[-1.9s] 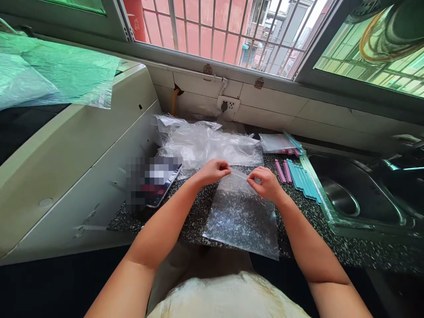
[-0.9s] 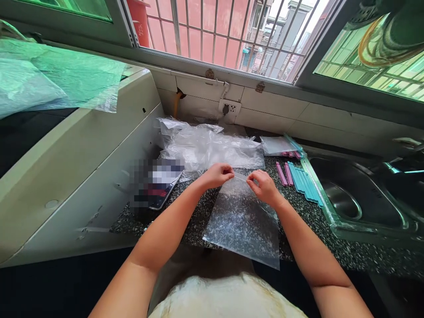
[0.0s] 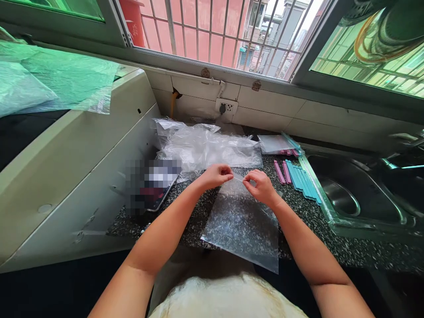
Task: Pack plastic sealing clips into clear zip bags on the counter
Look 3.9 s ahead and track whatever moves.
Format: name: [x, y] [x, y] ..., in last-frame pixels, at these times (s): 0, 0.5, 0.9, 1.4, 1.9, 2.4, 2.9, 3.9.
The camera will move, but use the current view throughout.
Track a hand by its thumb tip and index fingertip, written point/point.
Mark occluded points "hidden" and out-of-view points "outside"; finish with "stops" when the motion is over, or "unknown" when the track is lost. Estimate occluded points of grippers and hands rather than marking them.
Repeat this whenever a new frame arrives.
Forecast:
clear plastic zip bag: [242, 216] [242, 218] [243, 219] [242, 215] [242, 213] [244, 218] [244, 214] [248, 209]
left hand: [233, 177]/[232, 179] [233, 177]/[233, 178] [234, 178]/[233, 179] [237, 176]/[234, 177] [235, 175]/[233, 178] [242, 180]/[238, 182] [239, 179]/[236, 183] [241, 182]/[236, 186]
right hand: [244, 181]/[245, 184] [242, 182]/[243, 184] [243, 182]/[244, 185] [246, 178]/[247, 182] [248, 176]/[248, 180] [249, 176]/[249, 179] [257, 170]/[257, 174] [261, 166]/[261, 170]

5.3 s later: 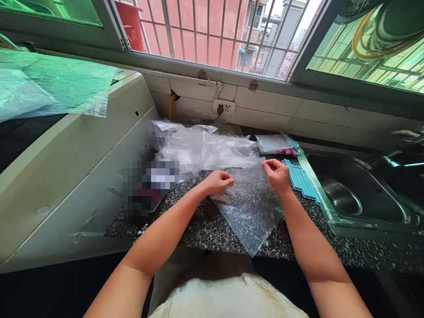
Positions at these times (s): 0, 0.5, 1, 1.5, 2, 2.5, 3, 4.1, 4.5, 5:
clear plastic zip bag: [248, 202] [249, 203] [250, 204] [256, 198] [256, 198] [254, 198] [257, 195] stops
right hand: [262, 163]/[261, 166] [263, 163]/[262, 166] [264, 163]/[263, 166] [272, 160]/[270, 162] [272, 160]/[270, 162] [270, 161]/[269, 163] [276, 158]/[275, 161] stops

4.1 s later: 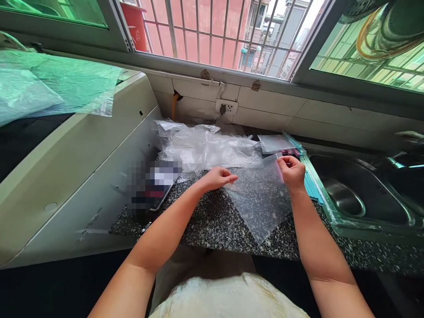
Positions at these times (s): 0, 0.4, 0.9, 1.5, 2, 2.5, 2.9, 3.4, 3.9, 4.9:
clear plastic zip bag: [259, 195] [260, 195] [259, 195] [251, 200] [249, 203] [243, 212] [243, 211] [242, 215] [241, 219] [238, 215]
left hand: [237, 178]/[231, 185] [236, 179]/[231, 185] [236, 179]/[229, 185] [236, 180]/[231, 184] [236, 182]/[228, 186] [238, 183]/[231, 186] [238, 183]/[231, 186] [237, 189]/[230, 192] [238, 183]/[234, 187] [236, 177]/[232, 180]
right hand: [278, 158]/[276, 161] [280, 157]/[279, 160] [279, 158]/[278, 160] [267, 163]/[266, 165] [265, 164]/[264, 167] [255, 169]/[256, 173] [256, 169]/[256, 173] [251, 171]/[252, 176] [245, 176]/[246, 180] [242, 179]/[243, 183]

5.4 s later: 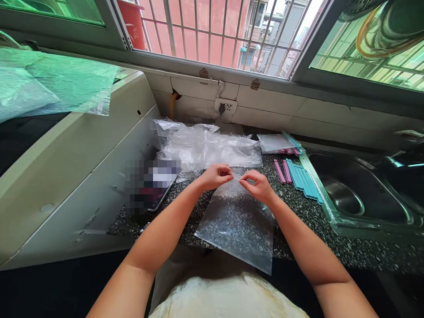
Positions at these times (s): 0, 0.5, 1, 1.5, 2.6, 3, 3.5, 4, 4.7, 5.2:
clear plastic zip bag: [238, 217] [236, 212] [237, 213] [234, 213] [233, 214] [232, 214] [231, 212] stops

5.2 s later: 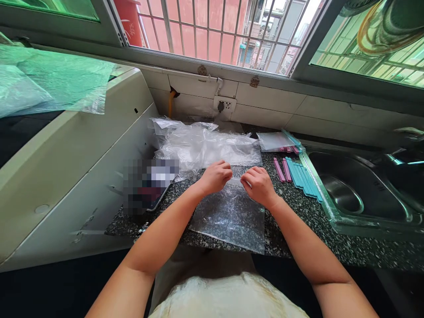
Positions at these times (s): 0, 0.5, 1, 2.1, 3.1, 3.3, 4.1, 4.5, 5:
left hand: [230, 175]/[228, 180] [228, 175]/[227, 180] [227, 175]/[226, 179] [228, 175]/[227, 179] [226, 174]/[226, 177] [227, 176]/[231, 172] [228, 174]/[226, 179] stops

